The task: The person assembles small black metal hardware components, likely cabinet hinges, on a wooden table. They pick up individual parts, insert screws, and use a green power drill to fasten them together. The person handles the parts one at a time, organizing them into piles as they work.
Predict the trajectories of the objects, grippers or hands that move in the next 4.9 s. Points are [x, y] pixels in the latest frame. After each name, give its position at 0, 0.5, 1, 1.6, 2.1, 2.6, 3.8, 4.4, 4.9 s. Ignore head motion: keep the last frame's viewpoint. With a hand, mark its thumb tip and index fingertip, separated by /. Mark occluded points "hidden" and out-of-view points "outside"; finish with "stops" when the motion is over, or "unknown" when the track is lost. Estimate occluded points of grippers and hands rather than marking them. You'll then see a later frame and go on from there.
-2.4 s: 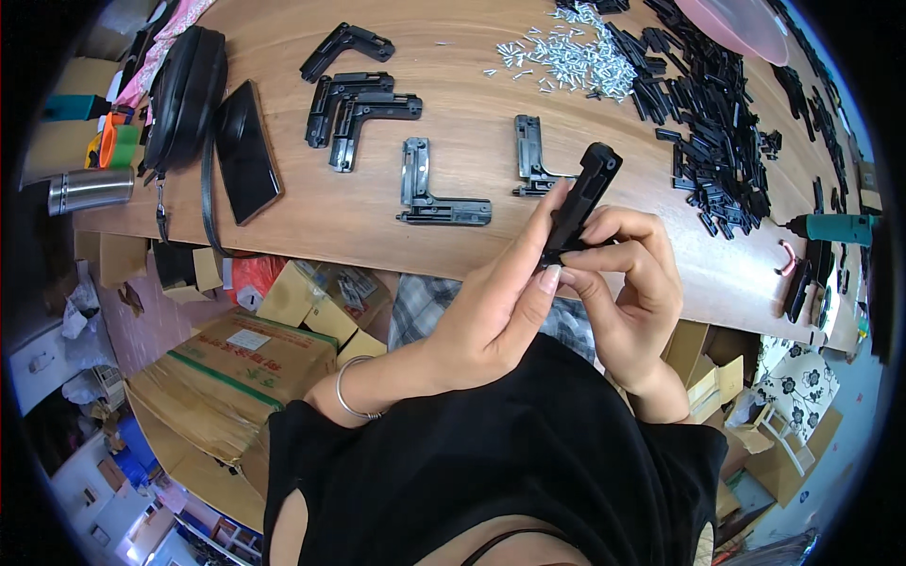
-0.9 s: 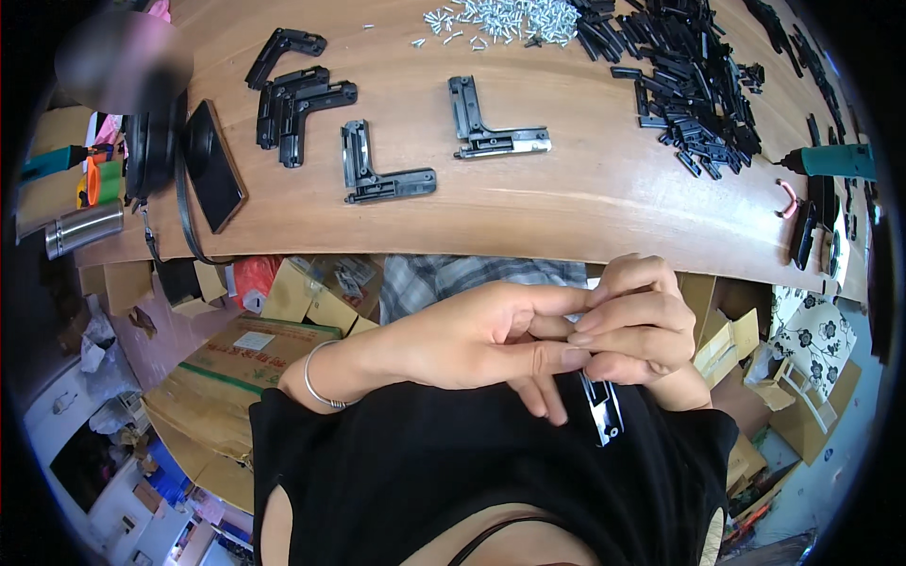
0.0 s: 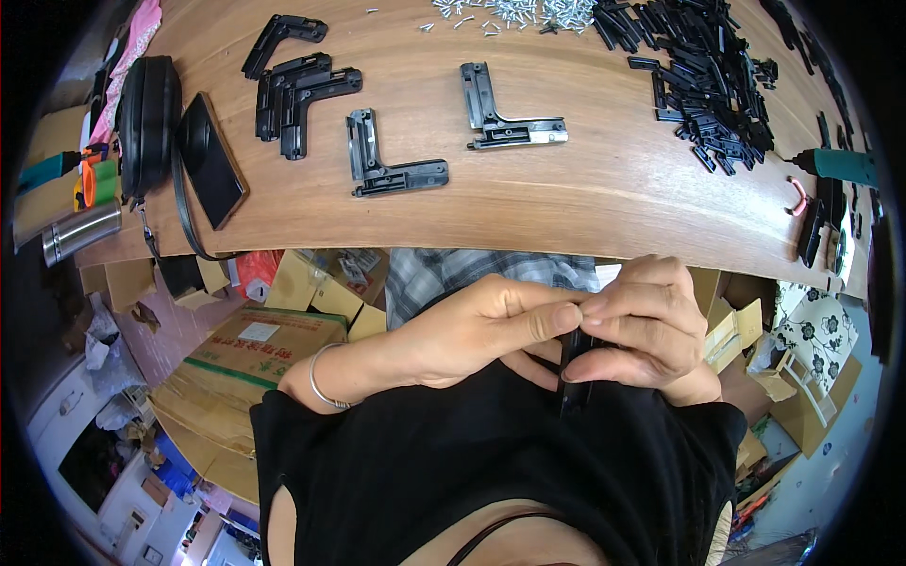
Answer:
black L-shaped hinge body: [576, 365] [626, 290] [653, 292] [634, 167] [598, 159] stops
black L-shaped hinge body: [276, 33] [276, 33] [276, 33] [276, 33] [294, 29] [231, 102] [515, 169] [560, 203] [577, 309]
left hand: [573, 313]/[604, 307] [566, 316]/[629, 234] [614, 302]/[644, 265] [612, 163]/[600, 138] [281, 40]/[273, 2] [223, 94]/[238, 81] [461, 187]/[514, 134] [529, 272]/[534, 155] [519, 328]/[569, 249]
right hand: [566, 382]/[587, 317] [615, 295]/[597, 249] [621, 268]/[611, 261] [667, 206]/[653, 173] [612, 11]/outside outside [523, 232]/[550, 213] [542, 275]/[589, 249] [552, 261]/[522, 264]

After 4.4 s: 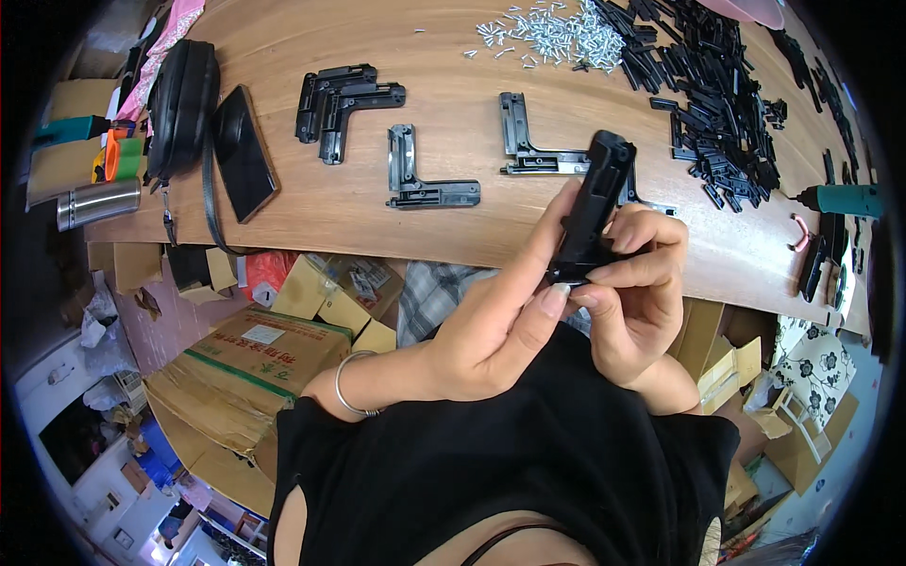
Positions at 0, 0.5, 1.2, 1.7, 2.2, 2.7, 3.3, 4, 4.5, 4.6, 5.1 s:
black L-shaped hinge body: [587, 226] [599, 322] [310, 206] [315, 197] stops
black L-shaped hinge body: [347, 106] [347, 106] [347, 106] [353, 102] [451, 117] [569, 179] [604, 263] [346, 2] [336, 19] stops
black L-shaped hinge body: [319, 85] [319, 85] [319, 85] [319, 85] [319, 85] [319, 85] [319, 85] [319, 85] [319, 85] [309, 86] [403, 76]
small black lever pin: hidden hidden hidden [486, 18] [583, 182] hidden hidden hidden hidden hidden hidden
small black lever pin: hidden hidden hidden hidden hidden hidden hidden hidden outside outside [605, 120]
left hand: [554, 288]/[565, 182] [543, 338]/[593, 267] [336, 201]/[310, 168] [355, 112]/[325, 92] [455, 118]/[469, 95] [526, 209]/[563, 154] [551, 279]/[591, 219] outside [333, 69]/[314, 53] [333, 92]/[311, 70] [423, 88]/[434, 71]
right hand: [564, 293]/[609, 271] [574, 280]/[546, 282] outside [504, 20]/[491, 28] [588, 206]/[598, 177] [573, 254]/[581, 229] [619, 250]/[575, 232] outside outside outside [626, 131]/[619, 109]

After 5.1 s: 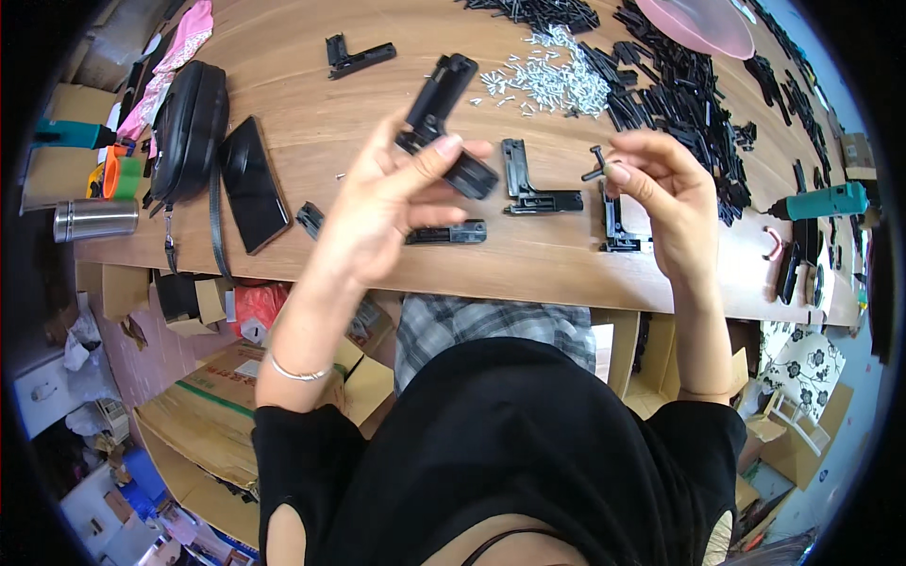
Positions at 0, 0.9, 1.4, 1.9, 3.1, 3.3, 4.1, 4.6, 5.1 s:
black L-shaped hinge body: [436, 127] [593, 232] [617, 312] [386, 133] [399, 128] stops
flat black bar piece: hidden hidden hidden hidden [653, 185] [651, 182] [623, 52] hidden hidden
left hand: [442, 136]/[446, 119] [561, 273]/[568, 208] [586, 310]/[618, 264] [372, 124]/[355, 100] [602, 258]/[604, 203] [604, 267]/[602, 206] [607, 263]/[601, 211] stops
right hand: [614, 173]/[608, 154] [582, 279]/[624, 226] [595, 286]/[582, 283] [703, 208]/[700, 187] [656, 160]/[654, 145] [652, 161]/[644, 144] [626, 62]/[626, 44] [642, 60]/[638, 48] [634, 68]/[625, 49]

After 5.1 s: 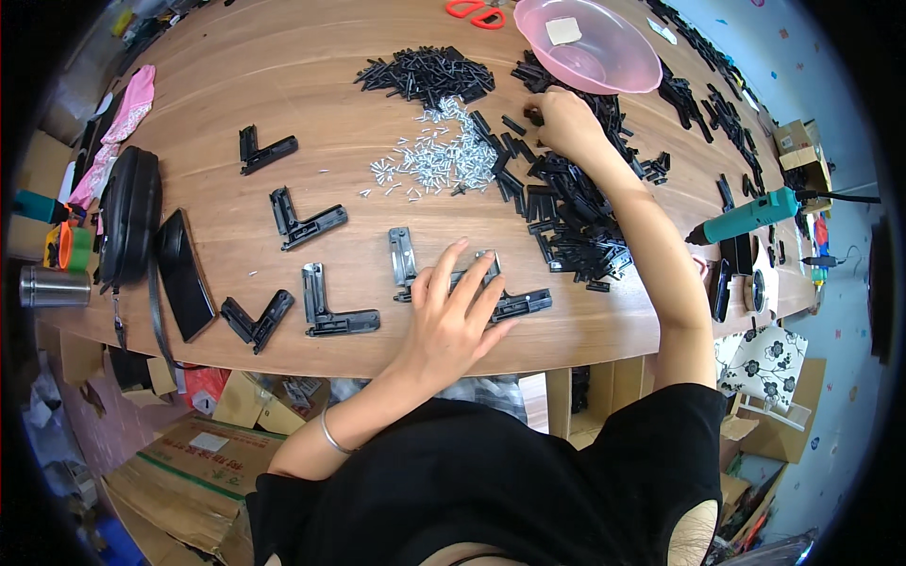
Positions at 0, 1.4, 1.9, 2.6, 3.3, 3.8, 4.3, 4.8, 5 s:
right hand: [537, 123]/[527, 104] [629, 233]/[625, 213] [627, 228]/[625, 216] [615, 208]/[617, 200] [614, 196]/[612, 184] [612, 184]/[611, 173] [617, 199]/[612, 175] [611, 188]/[614, 177] [618, 193]/[623, 182]

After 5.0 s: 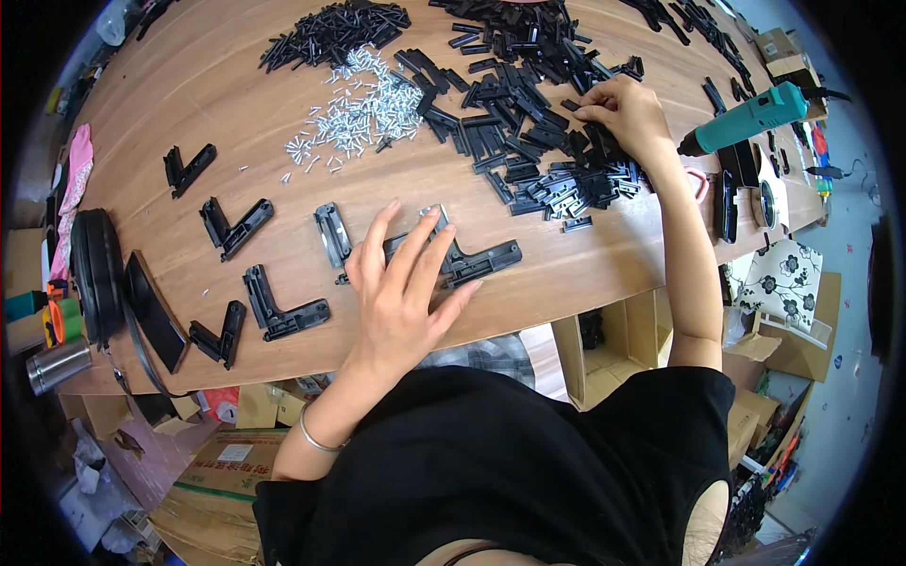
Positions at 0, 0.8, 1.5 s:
left hand: [467, 288]/[447, 231] [464, 288]/[439, 211] [471, 288]/[443, 219]
right hand: [585, 109]/[590, 96] [525, 299]/[497, 264] [539, 84]/[541, 74]

